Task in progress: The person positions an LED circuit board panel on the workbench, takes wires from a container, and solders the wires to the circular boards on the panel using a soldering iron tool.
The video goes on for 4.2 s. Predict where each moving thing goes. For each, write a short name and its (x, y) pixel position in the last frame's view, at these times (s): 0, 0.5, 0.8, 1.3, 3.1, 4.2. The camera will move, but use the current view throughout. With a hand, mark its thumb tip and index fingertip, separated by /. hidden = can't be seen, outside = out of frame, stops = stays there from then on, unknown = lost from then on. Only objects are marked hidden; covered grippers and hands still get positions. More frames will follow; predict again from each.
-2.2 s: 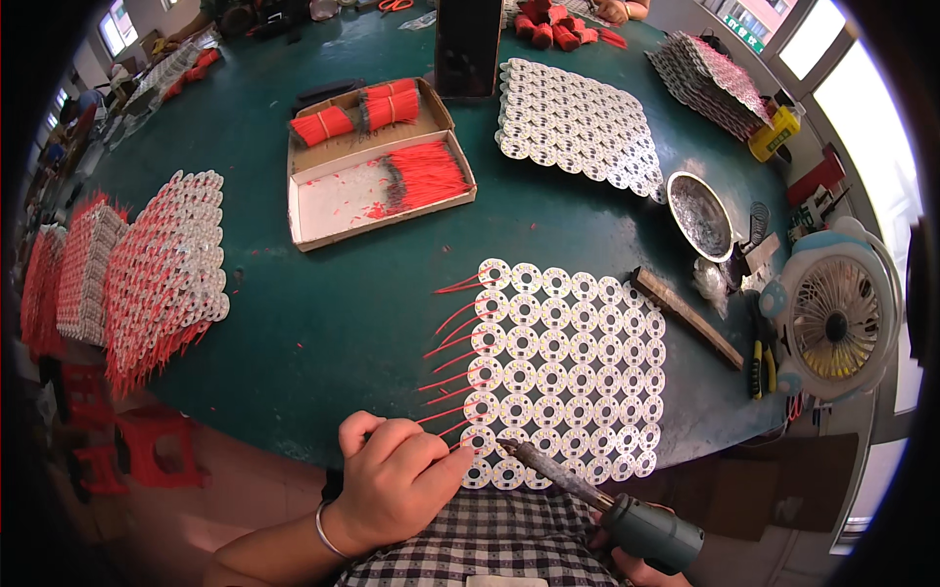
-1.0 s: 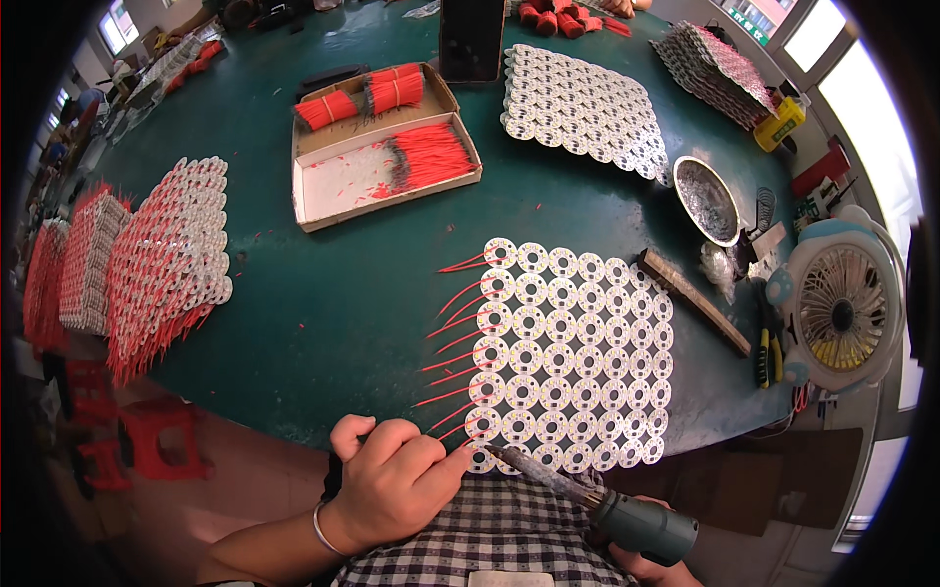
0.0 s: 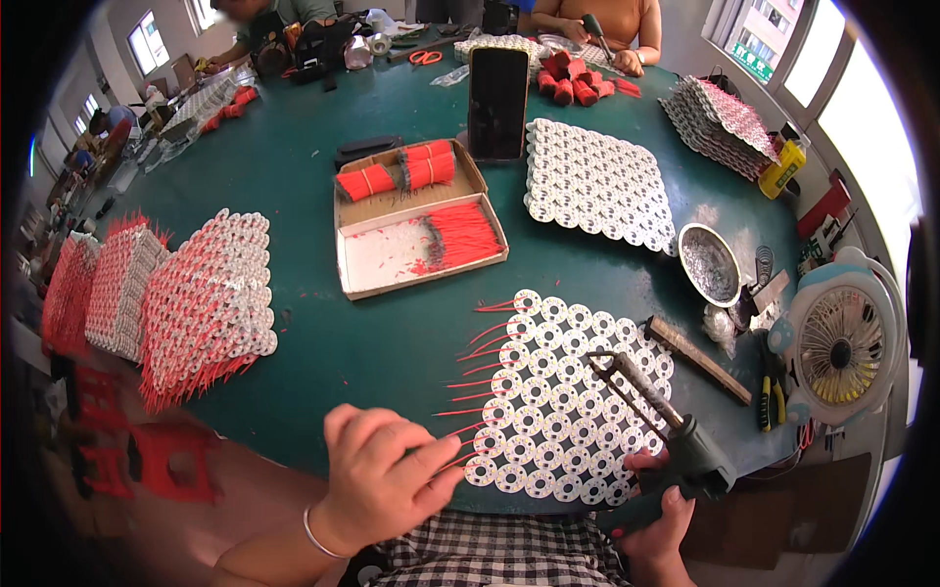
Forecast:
green soldering gun: (686, 445) (698, 443) (696, 445) (693, 446) (585, 486) (642, 549)
small bunch of red wires: hidden hidden (473, 213) (475, 210) (543, 504) (480, 483)
left hand: (450, 472)/(450, 448) (462, 241)/(461, 233) (464, 240)/(461, 239) (462, 237)/(465, 234) (535, 519)/(549, 515) (458, 495)/(470, 486)
right hand: (672, 492)/(663, 447) (677, 484)/(665, 448) (678, 486)/(663, 448) (681, 489)/(669, 451) (575, 542)/(562, 480) (614, 573)/(621, 535)

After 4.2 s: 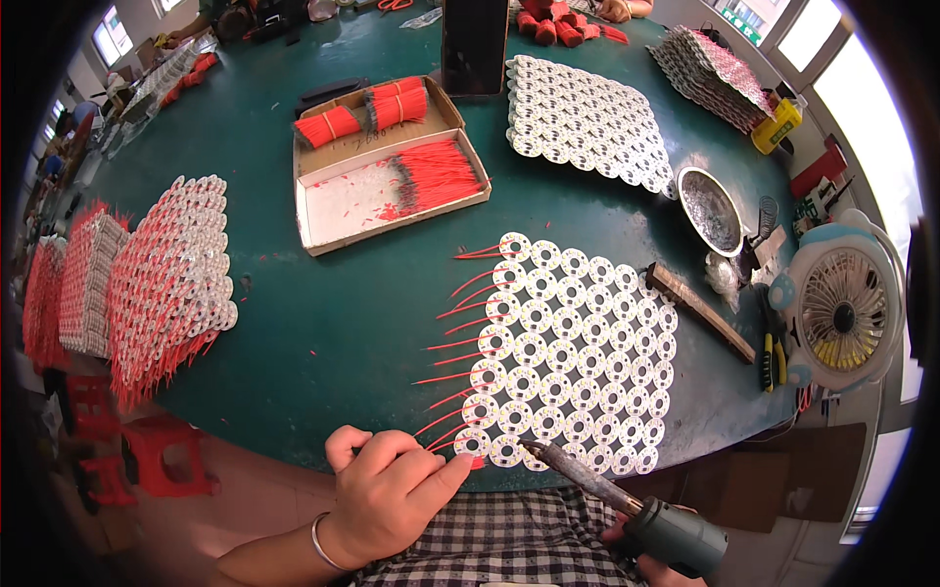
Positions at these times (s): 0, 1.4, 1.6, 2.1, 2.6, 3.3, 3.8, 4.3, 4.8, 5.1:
green soldering gun: (649, 522) (660, 484) (681, 396) (693, 416) (698, 340) (652, 353) (651, 355) (660, 367) (655, 370) (680, 370)
white panel of round LED boards: (576, 360) (576, 360) (572, 358) (581, 392) (578, 376) stops
small bunch of red wires: (473, 462) (470, 470) (422, 469) (500, 338) (532, 296) (535, 292) (535, 293) (541, 299) (542, 299) (529, 302)
left hand: (449, 477)/(462, 468) (443, 480)/(459, 470) (402, 478)/(413, 461) (476, 348)/(493, 334) (515, 306)/(522, 300) (516, 305)/(525, 295) (519, 301)/(524, 296) (525, 310)/(529, 303) (525, 308)/(529, 300) (513, 309)/(513, 306)
right hand: (622, 550)/(627, 506) (647, 530)/(631, 476) (682, 456)/(654, 406) (702, 454)/(661, 424) (713, 394)/(707, 350) (656, 392)/(654, 369) (657, 398)/(660, 365) (663, 410)/(663, 385) (663, 409)/(663, 377) (677, 412)/(673, 389)

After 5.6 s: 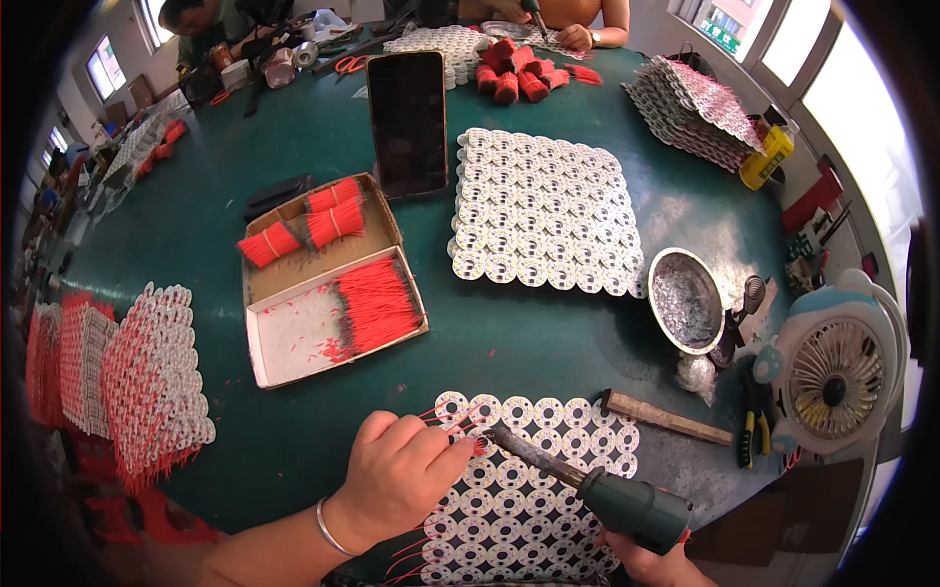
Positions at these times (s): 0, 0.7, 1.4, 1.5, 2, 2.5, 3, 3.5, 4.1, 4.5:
green soldering gun: (604, 493) (627, 498) (602, 510) (615, 511) (613, 528) (594, 538) (617, 536) (603, 528) (637, 516) (622, 536)
small bunch of red wires: (477, 446) (478, 448) (483, 453) (481, 454) (477, 481) (478, 481) (477, 480) (475, 482) (476, 483) (483, 490)
left hand: (452, 459)/(465, 450) (453, 459)/(466, 450) (466, 463)/(469, 453) (467, 464)/(468, 456) (452, 491)/(468, 482) (455, 489)/(468, 482) (453, 488)/(465, 482) (453, 490)/(465, 480) (454, 489)/(467, 482) (460, 496)/(473, 488)
right hand: (603, 529)/(607, 506) (615, 535)/(620, 510) (602, 545)/(608, 515) (607, 544)/(612, 517) (597, 563)/(601, 536) (587, 567)/(592, 537) (596, 563)/(598, 537) (594, 566)/(600, 537) (606, 561)/(603, 535) (605, 571)/(604, 549)

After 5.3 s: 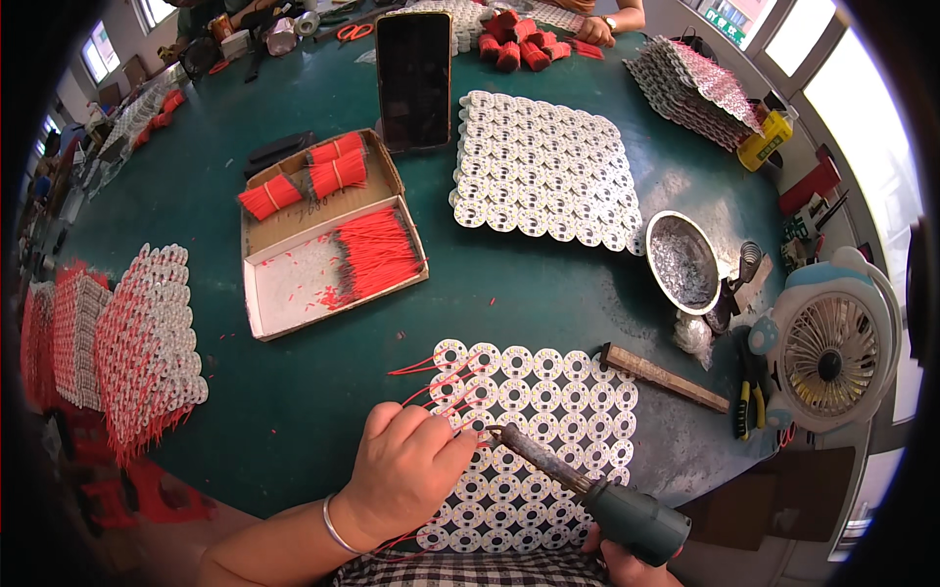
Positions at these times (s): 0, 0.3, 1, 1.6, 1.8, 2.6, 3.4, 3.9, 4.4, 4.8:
green soldering gun: (607, 502) (623, 510) (594, 514) (634, 528) (609, 537) (591, 534) (594, 542) (585, 542) (606, 551) (591, 550)
small bunch of red wires: (480, 442) (473, 448) (470, 460) (464, 472) (476, 468) (479, 465) (467, 483) (467, 484) (473, 493) (474, 491)
left hand: (462, 452)/(468, 440) (451, 456)/(467, 446) (444, 471)/(461, 460) (448, 476)/(462, 467) (450, 479)/(465, 472) (458, 477)/(467, 466) (444, 493)/(457, 489) (445, 496)/(458, 486) (452, 501)/(464, 496) (453, 502)/(467, 498)
right hand: (593, 536)/(596, 514) (592, 544)/(592, 525) (591, 564)/(601, 535) (587, 564)/(594, 530) (580, 571)/(601, 527) (574, 555)/(586, 526) (571, 569)/(588, 533) (564, 569)/(581, 535) (574, 580)/(589, 539) (572, 580)/(582, 538)

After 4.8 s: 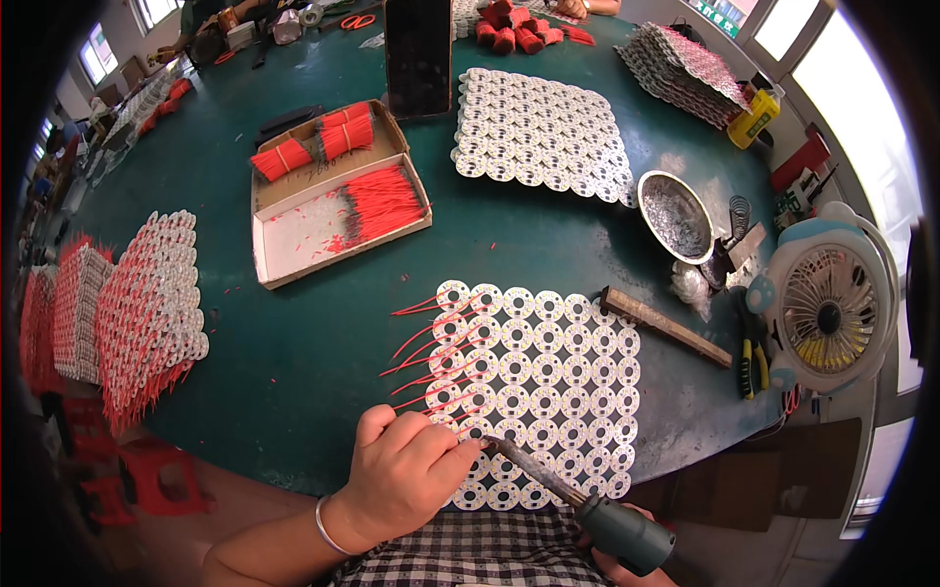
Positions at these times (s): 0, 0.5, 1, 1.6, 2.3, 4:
green soldering gun: (601, 518) (624, 525) (602, 526) (629, 515) (606, 509) (690, 420)
small bunch of red wires: (479, 445) (463, 455) (461, 458) (450, 455) (462, 439) hidden
left hand: (457, 459)/(472, 451) (446, 470)/(462, 460) (441, 475)/(452, 465) (442, 474)/(450, 466) (459, 471)/(471, 446) (378, 284)/(381, 267)
right hand: (582, 551)/(590, 506) (591, 551)/(599, 510) (583, 548)/(598, 509) (586, 546)/(597, 511) (579, 541)/(596, 501) (683, 464)/(662, 424)

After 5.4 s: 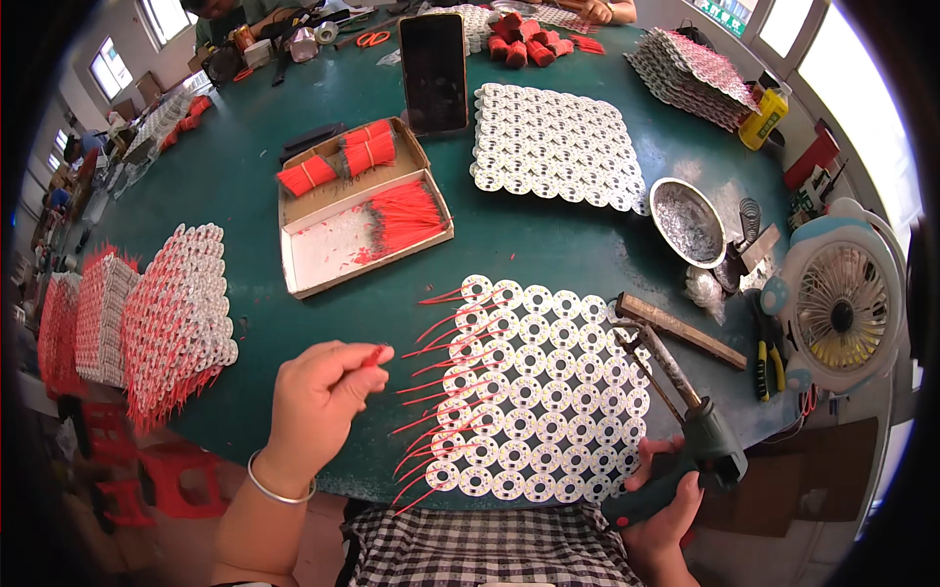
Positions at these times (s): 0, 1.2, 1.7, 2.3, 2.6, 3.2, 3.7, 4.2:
green soldering gun: (705, 429) (618, 518) (647, 512) (624, 530) (615, 527) (642, 524) (619, 530) (617, 532)
small bunch of red wires: (373, 357) (481, 455) (481, 458) (484, 470) (483, 470) (477, 476) (466, 486) (467, 484)
left hand: (384, 380)/(386, 363) (453, 467)/(471, 454) (457, 468)/(472, 454) (455, 479)/(474, 472) (458, 481)/(471, 465) (455, 485)/(465, 472) (447, 495)/(455, 485) (449, 493)/(456, 483)
right hand: (698, 478)/(677, 435) (591, 551)/(603, 510) (605, 544)/(625, 501) (608, 550)/(612, 524) (599, 548)/(607, 518) (607, 561)/(621, 518) (605, 560)/(624, 516) (602, 562)/(613, 519)

